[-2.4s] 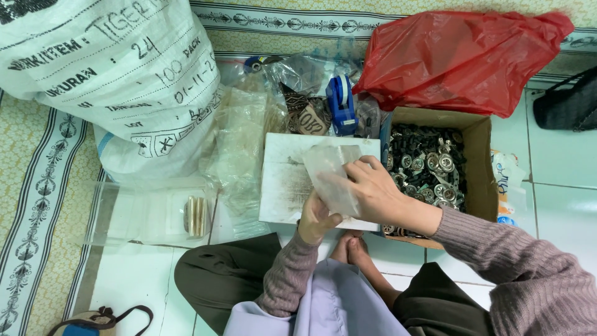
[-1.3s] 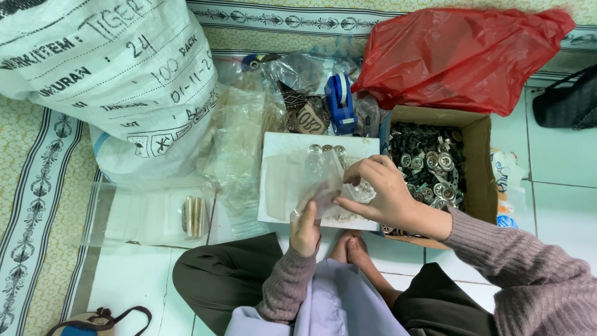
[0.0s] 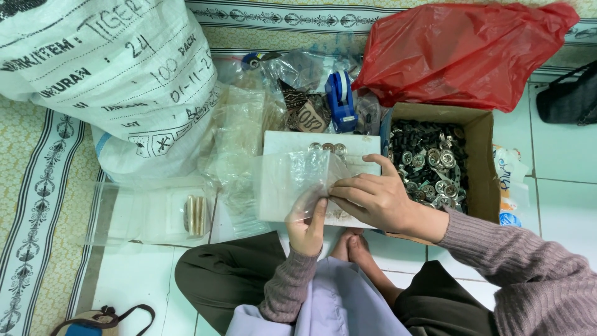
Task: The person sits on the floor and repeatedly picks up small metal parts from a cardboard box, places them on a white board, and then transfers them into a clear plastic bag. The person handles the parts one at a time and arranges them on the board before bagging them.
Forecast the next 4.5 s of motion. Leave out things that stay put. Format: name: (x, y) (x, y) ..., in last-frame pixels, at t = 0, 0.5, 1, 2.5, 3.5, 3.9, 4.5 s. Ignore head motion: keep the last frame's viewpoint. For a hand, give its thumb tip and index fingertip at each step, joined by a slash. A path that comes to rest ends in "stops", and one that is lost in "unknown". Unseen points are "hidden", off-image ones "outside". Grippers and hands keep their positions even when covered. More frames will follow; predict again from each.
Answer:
clear plastic bag: (300, 182) (297, 188) (309, 184) (305, 185) (296, 190) (296, 186) (323, 185)
left hand: (325, 199)/(322, 186) (327, 197)/(325, 185) (318, 194)/(322, 185) (325, 192)/(324, 185) (321, 195)/(318, 186) (304, 195)/(299, 179) (316, 197)/(310, 178)
right hand: (334, 193)/(334, 193) (338, 190)/(337, 188) (347, 181)/(336, 177) (335, 188)/(334, 184) (337, 187)/(337, 184) (361, 162)/(361, 154) (373, 193)/(376, 198)

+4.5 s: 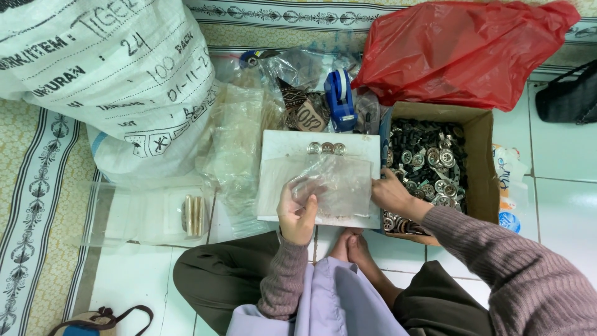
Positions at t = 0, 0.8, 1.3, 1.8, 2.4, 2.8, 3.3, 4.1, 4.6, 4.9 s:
clear plastic bag: (322, 185) (320, 186) (315, 185) (307, 188) (306, 186) (304, 184) (305, 183) (309, 188) (321, 190) (322, 193)
left hand: (315, 197)/(309, 178) (317, 197)/(312, 178) (314, 197)/(313, 181) (337, 204)/(316, 181) (332, 197)/(314, 178) (332, 195)/(318, 177) (334, 194)/(322, 175) (316, 197)/(301, 180) (323, 193)/(315, 184) (318, 193)/(315, 184)
right hand: (371, 193)/(374, 197) (370, 192)/(372, 194) (369, 171)/(366, 164) (336, 198)/(333, 189) (339, 192)/(335, 189) (341, 186)/(337, 181) (341, 180)/(338, 177) (375, 155)/(377, 153) (371, 191)/(374, 195) (372, 190)/(376, 195)

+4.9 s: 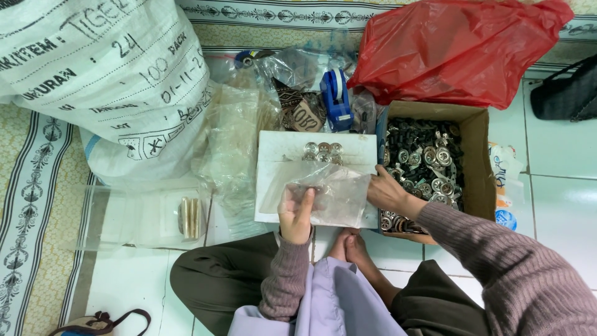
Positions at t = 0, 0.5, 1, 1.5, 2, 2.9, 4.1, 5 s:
left hand: (314, 191)/(312, 183) (315, 192)/(309, 183) (337, 201)/(312, 180) (335, 214)/(321, 187) (323, 199)/(310, 182) (320, 198)/(313, 183) (318, 198)/(310, 182) (309, 195)/(304, 181)
right hand: (369, 187)/(372, 193) (374, 147)/(369, 137) (337, 193)/(337, 192) (374, 139)/(373, 137) (371, 178)/(371, 183) (366, 192)/(369, 191) (376, 179)/(372, 173) (364, 169)/(363, 162)

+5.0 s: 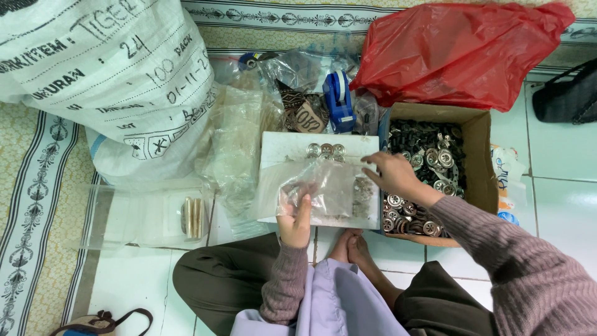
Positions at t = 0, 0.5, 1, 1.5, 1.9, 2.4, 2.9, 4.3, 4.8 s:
clear plastic bag: (310, 189) (314, 185) (335, 185) (337, 192) (320, 188) (319, 185) (315, 194) (271, 125) (310, 187)
round silver metal disc: hidden hidden hidden hidden hidden hidden hidden (317, 149) (326, 163)
left hand: (309, 195)/(304, 180) (339, 211)/(317, 178) (319, 201)/(323, 191) (328, 201)/(311, 176) (288, 177)/(292, 170) (315, 194)/(287, 172) (291, 182)/(293, 175) (286, 145)/(289, 144) (305, 174)/(310, 170)
right hand: (365, 170)/(363, 163) (344, 185)/(330, 180) (351, 184)/(340, 189) (348, 184)/(337, 186) (345, 197)/(335, 191) (340, 174)/(334, 172) (333, 183)/(324, 183) (325, 158)/(324, 151) (334, 175)/(332, 165)

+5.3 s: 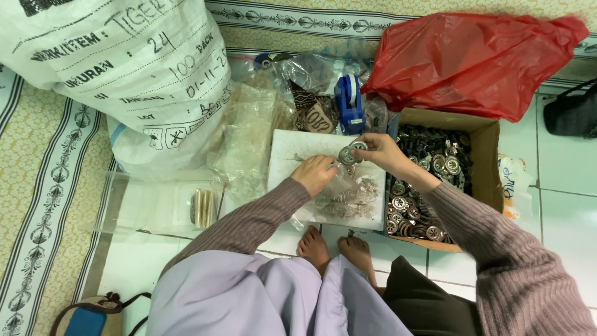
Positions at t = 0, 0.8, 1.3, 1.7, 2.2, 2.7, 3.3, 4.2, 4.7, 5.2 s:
clear plastic bag: (322, 189) (328, 180) (329, 163) (327, 165) (328, 155) (308, 132) (322, 154) (321, 167) (324, 165) (327, 155)
round silver metal disc: (351, 153) (342, 152) (359, 128) (341, 139) (339, 128) (354, 121) (333, 138) hidden hidden hidden
left hand: (331, 171)/(333, 169) (328, 164)/(330, 160) (327, 154)/(329, 150) (323, 155)/(326, 151) (320, 152)/(323, 148) (293, 138)/(295, 135) (317, 148)/(320, 145) (312, 158)/(317, 154) stops
right hand: (352, 151)/(349, 147) (344, 151)/(341, 145) (359, 125)/(354, 122) (339, 142)/(335, 133) (332, 135)/(329, 127) (356, 117)/(346, 110) (335, 139)/(335, 126) (340, 176)/(332, 164) (341, 176)/(339, 163) (347, 158)/(343, 149)

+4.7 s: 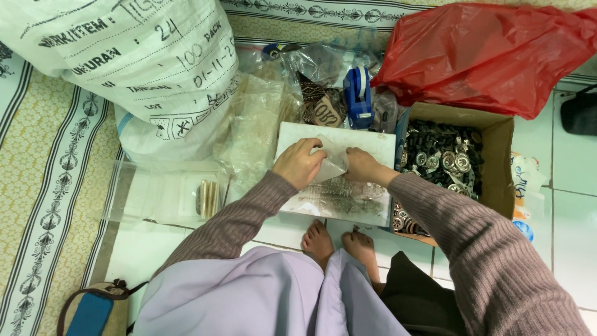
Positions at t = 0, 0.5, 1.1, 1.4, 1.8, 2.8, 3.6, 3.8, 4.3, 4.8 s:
clear plastic bag: (328, 164) (332, 155) (329, 159) (298, 122) (316, 128) (309, 123) (326, 145) (328, 147) (323, 146) (318, 140)
round silver metal disc: hidden (356, 144) (340, 139) (366, 110) (361, 109) hidden hidden hidden hidden hidden
round silver metal disc: (323, 159) (323, 159) (323, 159) (323, 159) (323, 159) hidden hidden (358, 106) (342, 120) (354, 105)
left hand: (317, 159)/(322, 156) (317, 161)/(321, 158) (316, 156)/(320, 152) (288, 134)/(289, 132) (305, 133)/(312, 128) (299, 139)/(302, 140) (310, 148)/(314, 145) (310, 145)/(317, 142) (310, 144)/(311, 141) (302, 143)/(304, 143)
right hand: (346, 175)/(344, 162) (353, 158)/(348, 148) (340, 145)/(338, 136) (360, 112)/(360, 110) (355, 117)/(353, 105) (330, 172)/(315, 162) (341, 152)/(341, 141) (355, 112)/(354, 99) (336, 127)/(338, 119) (345, 112)/(348, 104)

